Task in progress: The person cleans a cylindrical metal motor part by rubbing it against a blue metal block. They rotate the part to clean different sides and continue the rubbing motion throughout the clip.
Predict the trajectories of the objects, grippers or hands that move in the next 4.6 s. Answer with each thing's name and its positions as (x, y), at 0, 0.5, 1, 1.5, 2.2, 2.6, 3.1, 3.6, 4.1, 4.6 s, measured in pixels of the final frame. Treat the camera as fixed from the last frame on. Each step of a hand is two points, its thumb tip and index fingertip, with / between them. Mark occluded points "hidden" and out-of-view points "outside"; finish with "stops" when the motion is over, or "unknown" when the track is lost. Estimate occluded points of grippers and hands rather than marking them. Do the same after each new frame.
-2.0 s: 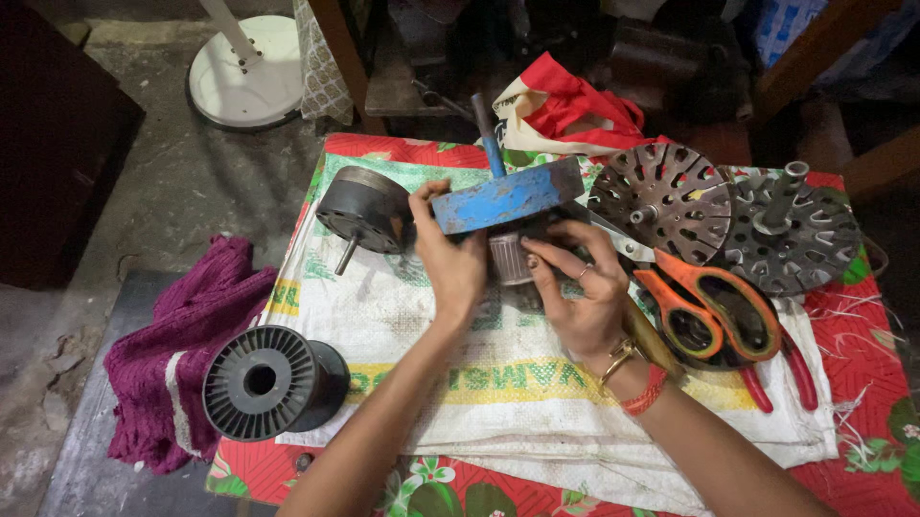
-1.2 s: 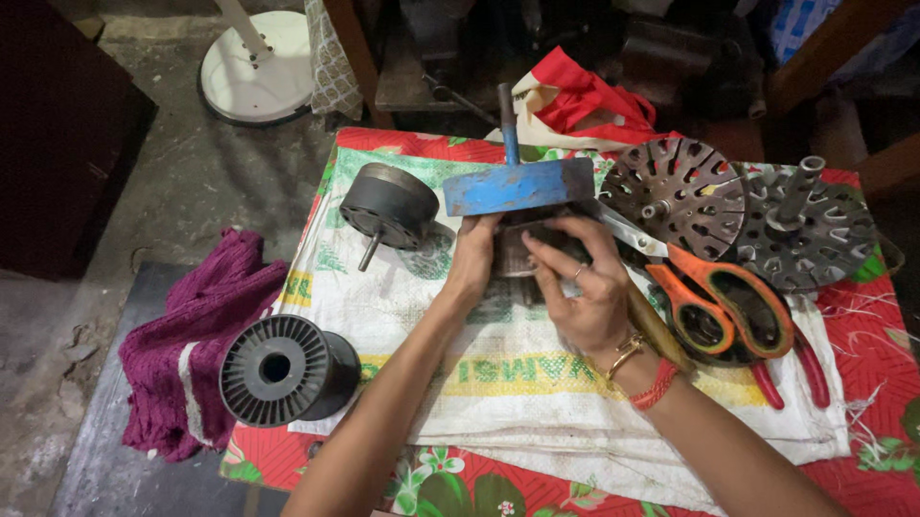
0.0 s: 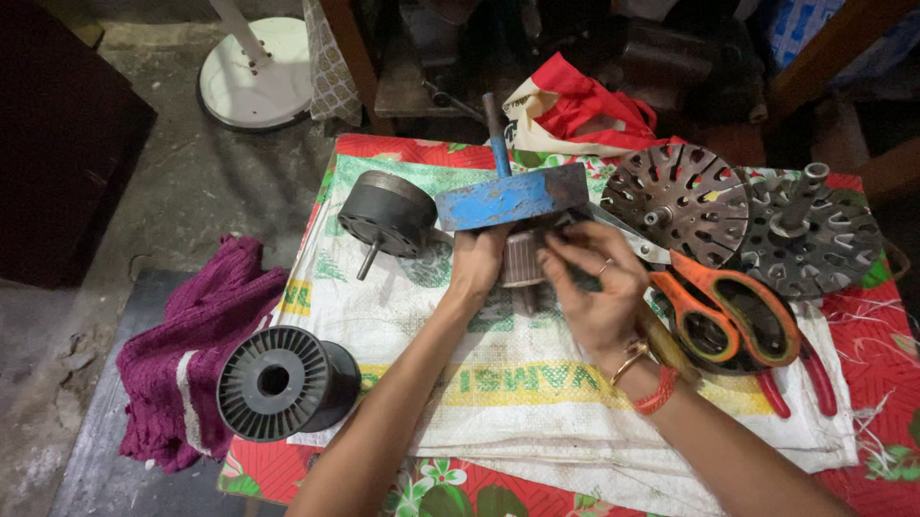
right hand: (539, 263)/(544, 241) (546, 260)/(548, 240) (545, 266)/(543, 248) (547, 261)/(547, 246) (549, 261)/(547, 247) (550, 258)/(550, 240) (539, 264)/(535, 251) (536, 271)/(530, 252) (547, 267)/(538, 241) (548, 284)/(536, 258)

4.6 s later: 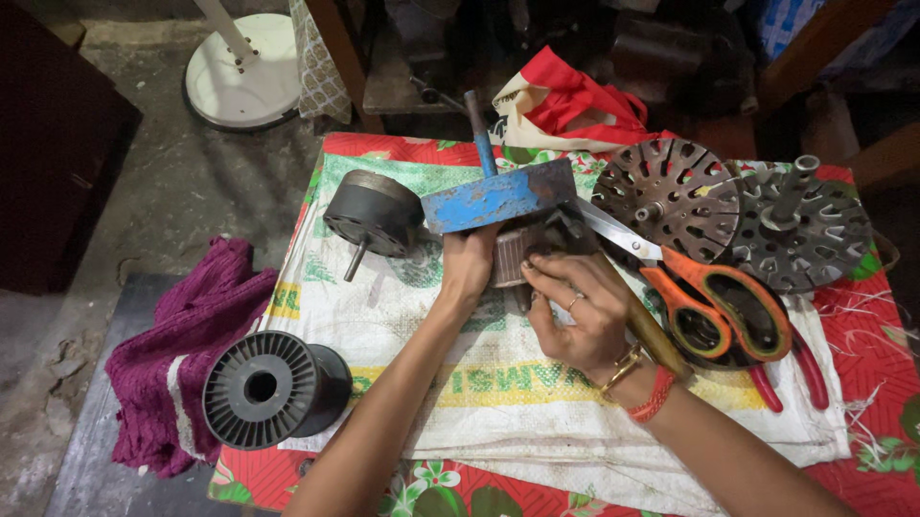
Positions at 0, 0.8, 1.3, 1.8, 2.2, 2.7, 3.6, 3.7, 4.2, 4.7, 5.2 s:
right hand: (538, 284)/(525, 258) (546, 266)/(536, 240) (539, 266)/(533, 246) (543, 259)/(539, 242) (541, 257)/(543, 238) (543, 259)/(540, 240) (534, 269)/(532, 256) (543, 261)/(541, 246) (534, 266)/(528, 250) (531, 272)/(523, 253) (546, 257)/(540, 237)

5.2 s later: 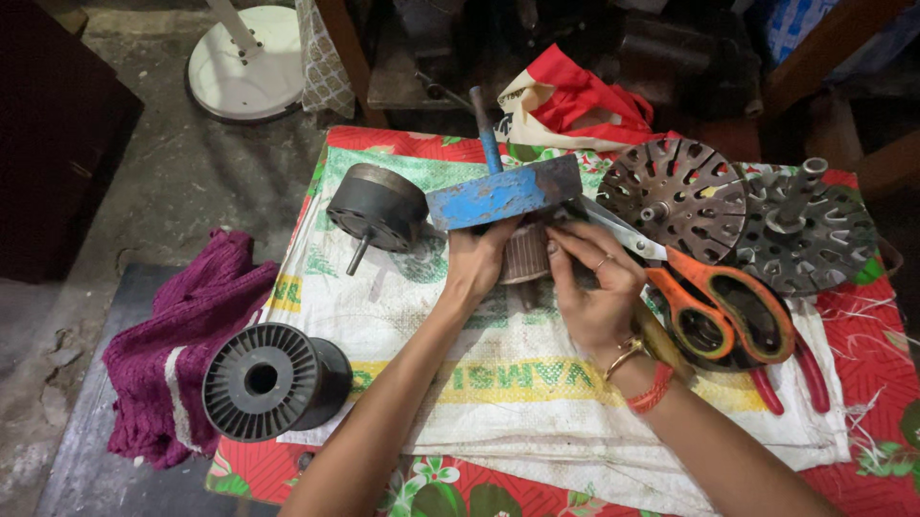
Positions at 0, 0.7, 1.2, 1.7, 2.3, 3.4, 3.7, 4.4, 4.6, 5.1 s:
right hand: (551, 254)/(545, 234) (545, 264)/(537, 247) (541, 264)/(534, 246) (538, 269)/(530, 251) (546, 262)/(539, 243) (543, 261)/(536, 238) (541, 259)/(533, 239) (544, 259)/(537, 234) (537, 264)/(531, 244) (534, 263)/(527, 240)

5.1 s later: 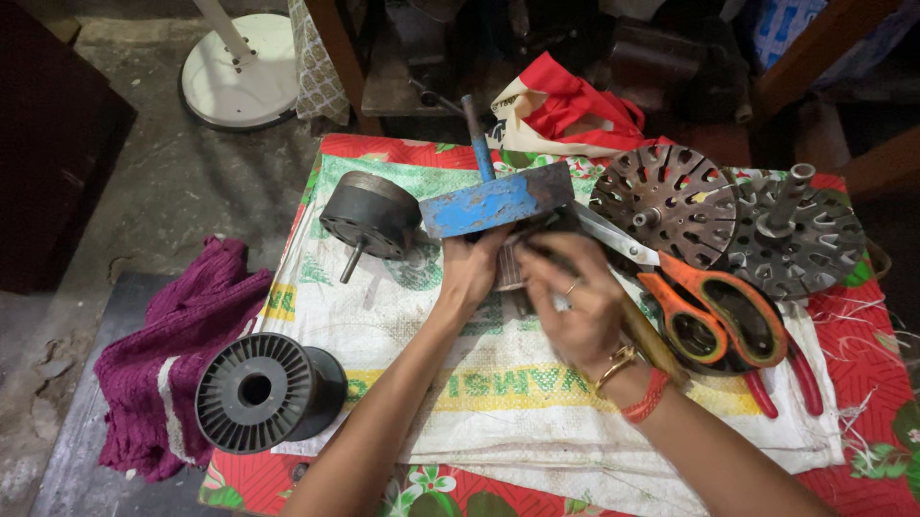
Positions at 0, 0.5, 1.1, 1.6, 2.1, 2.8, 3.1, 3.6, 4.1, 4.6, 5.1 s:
motor rotor with blue metal disc and shaft: (497, 207) (499, 206) (500, 204) (500, 204) (498, 206) (503, 204) (505, 205) (520, 199) (517, 203) (508, 205) (506, 207)
left hand: (507, 224)/(505, 211) (507, 223)/(506, 212) (507, 221)/(504, 209) (507, 221)/(505, 211) (509, 224)/(509, 213) (503, 237)/(505, 222) (516, 241)/(514, 221) (511, 246)/(514, 213) (511, 229)/(516, 215) stops
right hand: (528, 269)/(521, 246) (533, 266)/(528, 243) (527, 276)/(519, 258) (536, 264)/(531, 240) (531, 272)/(523, 254) (548, 257)/(549, 231) (501, 299)/(544, 230) (509, 282)/(557, 221) (528, 270)/(531, 246) (542, 259)/(545, 242) (530, 276)/(530, 263)

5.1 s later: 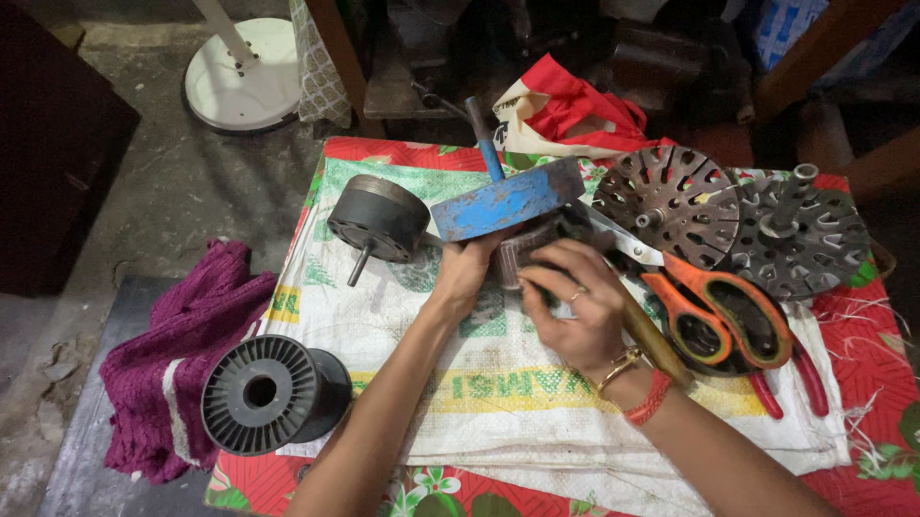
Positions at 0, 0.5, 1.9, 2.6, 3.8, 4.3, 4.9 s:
right hand: (534, 276)/(533, 263) (539, 265)/(551, 243) (542, 262)/(548, 245) (538, 261)/(545, 242) (538, 267)/(541, 253) (531, 276)/(529, 257) (534, 281)/(526, 257)

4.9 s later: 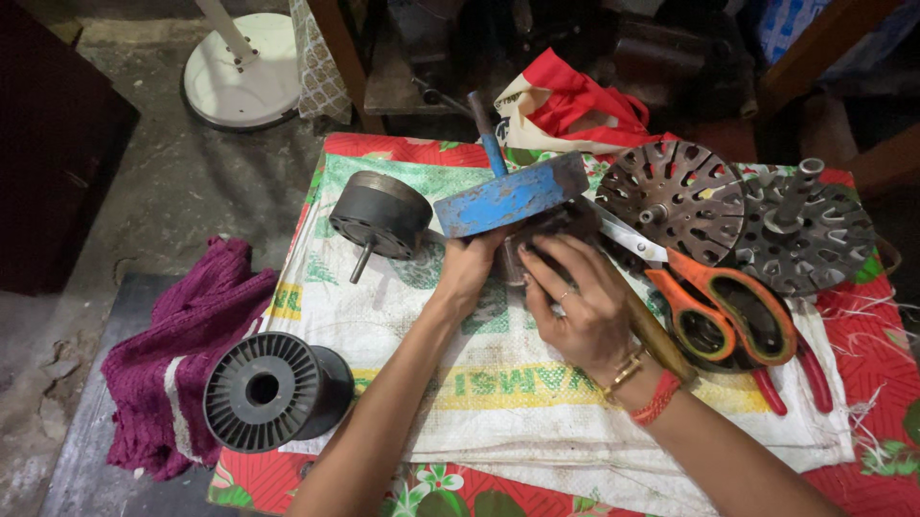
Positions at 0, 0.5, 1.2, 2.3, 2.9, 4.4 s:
right hand: (537, 279)/(529, 255) (541, 274)/(533, 254) (550, 259)/(548, 243) (555, 255)/(555, 238) (540, 265)/(543, 245) (545, 261)/(545, 241)

